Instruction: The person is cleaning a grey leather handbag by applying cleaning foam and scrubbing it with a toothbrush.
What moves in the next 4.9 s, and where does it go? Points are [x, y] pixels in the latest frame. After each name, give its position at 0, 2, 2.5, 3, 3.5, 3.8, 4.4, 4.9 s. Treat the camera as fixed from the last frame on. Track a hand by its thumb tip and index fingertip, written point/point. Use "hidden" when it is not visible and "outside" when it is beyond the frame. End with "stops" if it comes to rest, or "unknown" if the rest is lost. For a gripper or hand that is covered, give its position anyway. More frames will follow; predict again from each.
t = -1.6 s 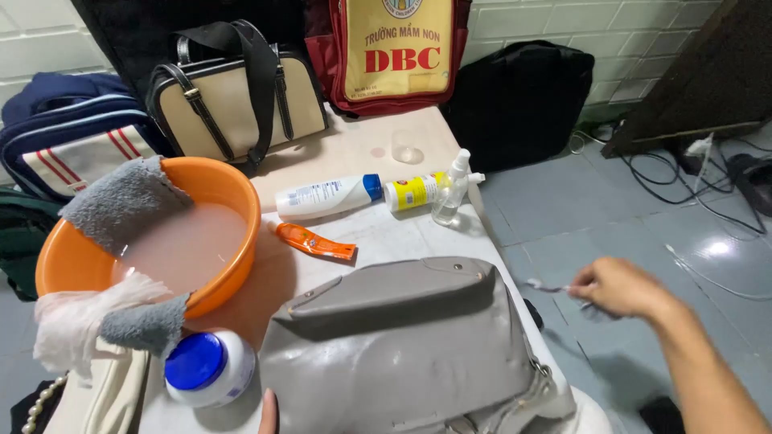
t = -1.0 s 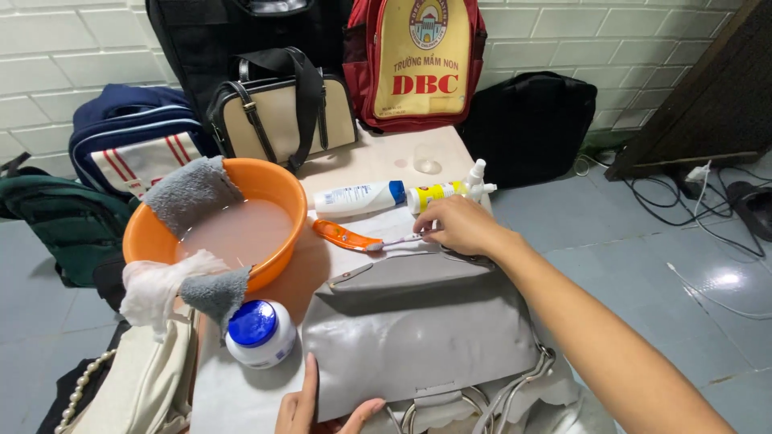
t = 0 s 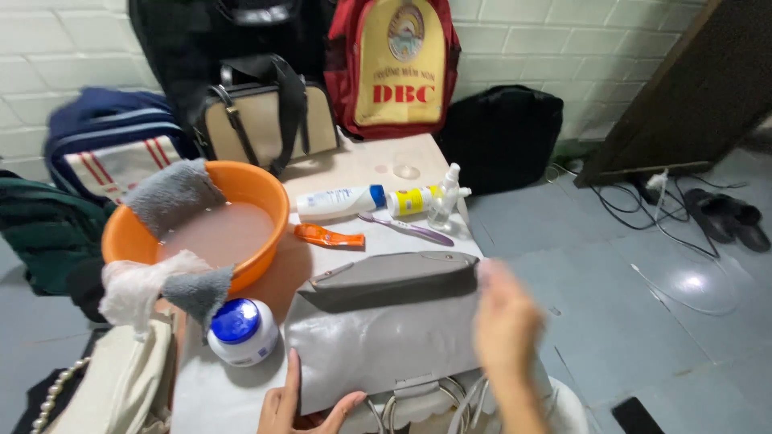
small grey and pink cloth: hidden [211, 234] [214, 204] [200, 182] [191, 192] [190, 188] [187, 180] [174, 178]
grey leather handbag: [388, 328] hidden [365, 327] stops
right hand: [486, 288]/[486, 266] [224, 249]/[215, 230] [172, 159]/[196, 186] [185, 183]/[187, 166] [175, 180]/[195, 164] [169, 193]/[153, 173] [178, 149]/[192, 193] [194, 167]/[203, 198]

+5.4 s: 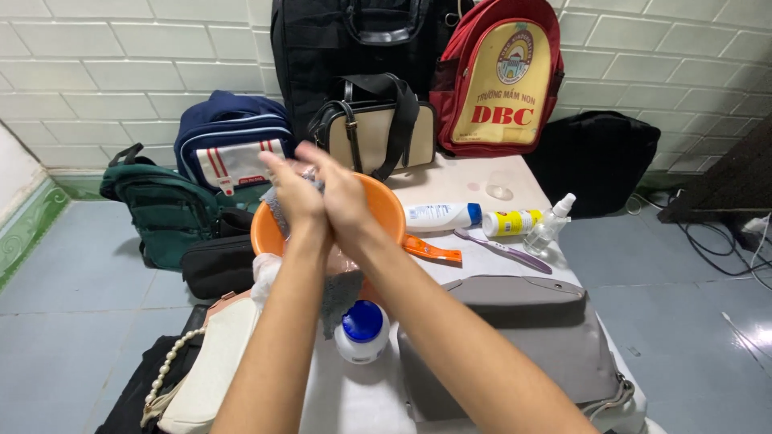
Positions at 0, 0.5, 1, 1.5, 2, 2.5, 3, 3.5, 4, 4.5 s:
small grey and pink cloth: [310, 177] hidden hidden hidden [352, 188] [355, 205] [355, 241] [379, 275] stops
yellow and white foam pump bottle: [515, 222] [515, 222] [515, 222] [515, 222] [515, 222] [515, 222] [515, 222] [515, 222] [530, 218] [528, 212]
left hand: [261, 156]/[289, 160] [291, 164]/[270, 159] [324, 186]/[316, 183] [326, 209]/[312, 155] [327, 207]/[310, 201] [331, 217]/[327, 212] [316, 219]/[313, 221] [383, 275]/[372, 277] [373, 275]/[367, 266] [378, 275]/[370, 264]
right hand: [316, 163]/[311, 146] [331, 133]/[317, 148] [311, 172]/[329, 202] [319, 168]/[326, 195] [332, 194]/[330, 164] [368, 214]/[356, 198] [385, 256]/[390, 254] [443, 249]/[447, 249] [481, 226]/[471, 194] [493, 210]/[482, 207]

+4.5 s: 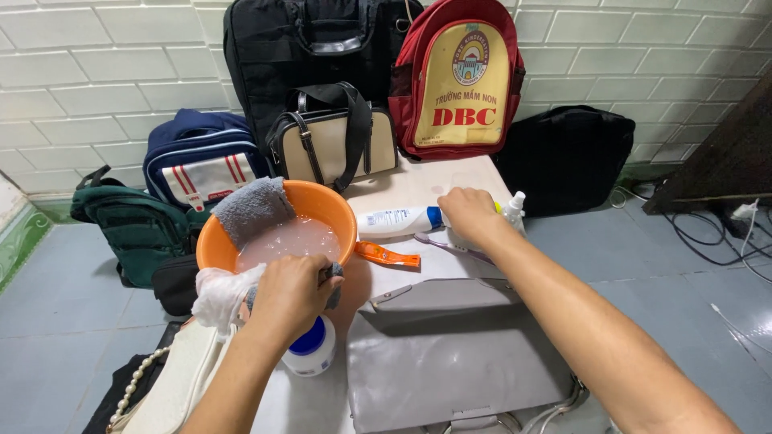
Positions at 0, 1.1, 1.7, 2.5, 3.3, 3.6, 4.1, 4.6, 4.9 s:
yellow and white foam pump bottle: [496, 210] [523, 409] [559, 364] [515, 363] [594, 368] [625, 371] [646, 383] [524, 376] [464, 374]
grey leather handbag: [456, 356] [456, 356] [449, 352] [444, 353] [455, 350] [456, 350] [455, 346] [447, 350] [434, 358]
left hand: [333, 282]/[327, 271] [514, 389]/[522, 346] [374, 407]/[348, 377] stops
right hand: [459, 210]/[448, 207] [530, 416]/[493, 351] [524, 368]/[500, 286] [492, 369]/[455, 306] [564, 366]/[535, 303] [589, 369]/[561, 304] [607, 381]/[579, 316] [506, 387]/[478, 335] [458, 391]/[416, 344]

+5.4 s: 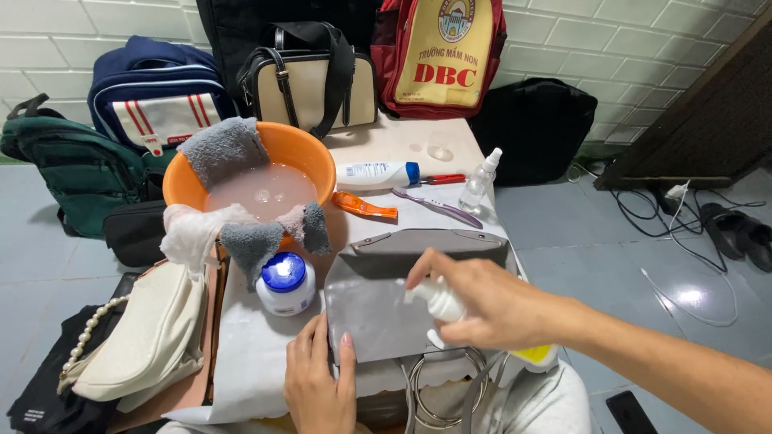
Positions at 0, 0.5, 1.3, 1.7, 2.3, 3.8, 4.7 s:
purple and white toothbrush: [437, 206] [437, 206] [437, 206] [437, 206] [437, 206] [515, 331] [445, 394]
yellow and white foam pump bottle: [464, 313] [491, 278] [492, 240] [444, 155] [423, 178] stops
grey leather handbag: [410, 301] [421, 299] [427, 299] [429, 301] [426, 300] [424, 296] [432, 295]
right hand: [450, 332]/[418, 287] [466, 289]/[435, 243] [454, 239]/[437, 195] [423, 145]/[439, 111] [433, 178]/[447, 140] [529, 355]/[523, 338] [436, 409]/[438, 422]

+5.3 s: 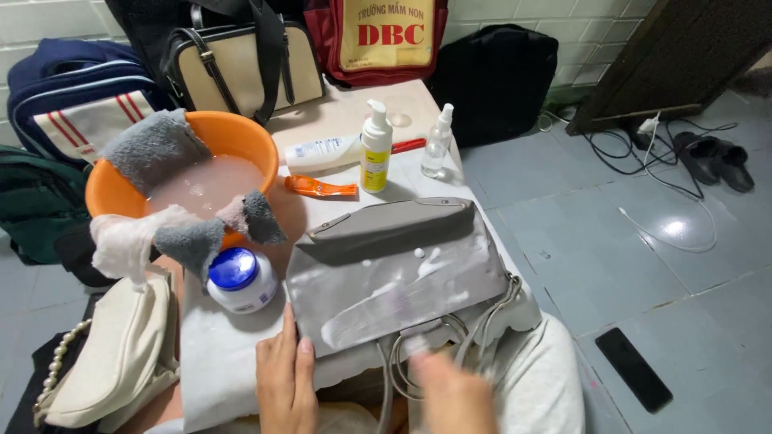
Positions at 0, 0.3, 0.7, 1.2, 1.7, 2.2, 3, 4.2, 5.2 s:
purple and white toothbrush: [415, 346] [346, 366] [360, 355] [343, 338] [423, 290] [462, 295] [525, 282] [380, 366] [511, 235]
left hand: [308, 347]/[292, 311] [332, 367]/[298, 310] [324, 363]/[296, 308] [338, 369]/[305, 313] [332, 368]/[301, 313] [334, 366]/[303, 314] [332, 362]/[297, 309] [341, 354]/[296, 305] [334, 353]/[296, 305]
right hand: [420, 368]/[422, 373] [361, 383]/[380, 400] [368, 370]/[385, 389] [355, 350]/[377, 366] [435, 308]/[452, 333] [448, 304]/[463, 332] [524, 305]/[531, 330] [384, 342]/[402, 363] [506, 239]/[509, 238]

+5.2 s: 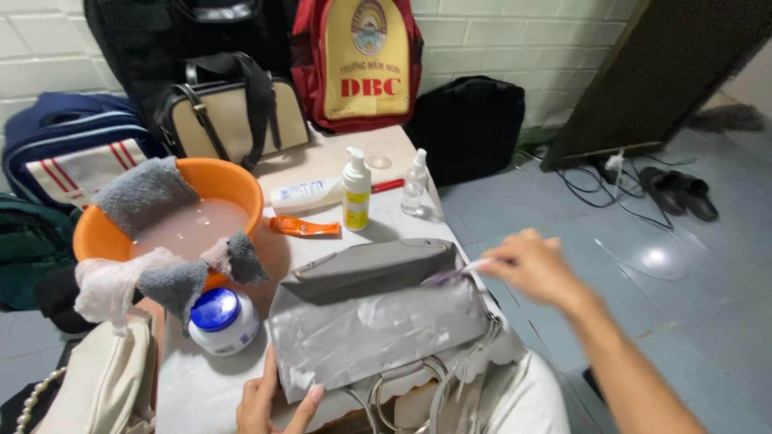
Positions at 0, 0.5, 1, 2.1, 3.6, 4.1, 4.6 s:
purple and white toothbrush: [474, 266] [464, 244] [475, 270] [470, 285] [400, 395] [377, 397] [478, 369]
left hand: [314, 393]/[275, 346] [306, 395]/[269, 345] [356, 386]/[314, 344] [316, 398]/[255, 359] [288, 384]/[276, 358] stops
right hand: [475, 270]/[478, 269] [467, 256]/[475, 251] [485, 279]/[492, 281] [478, 298]/[485, 308] [408, 423]/[402, 388] [404, 433]/[393, 413] [463, 411]/[464, 379]

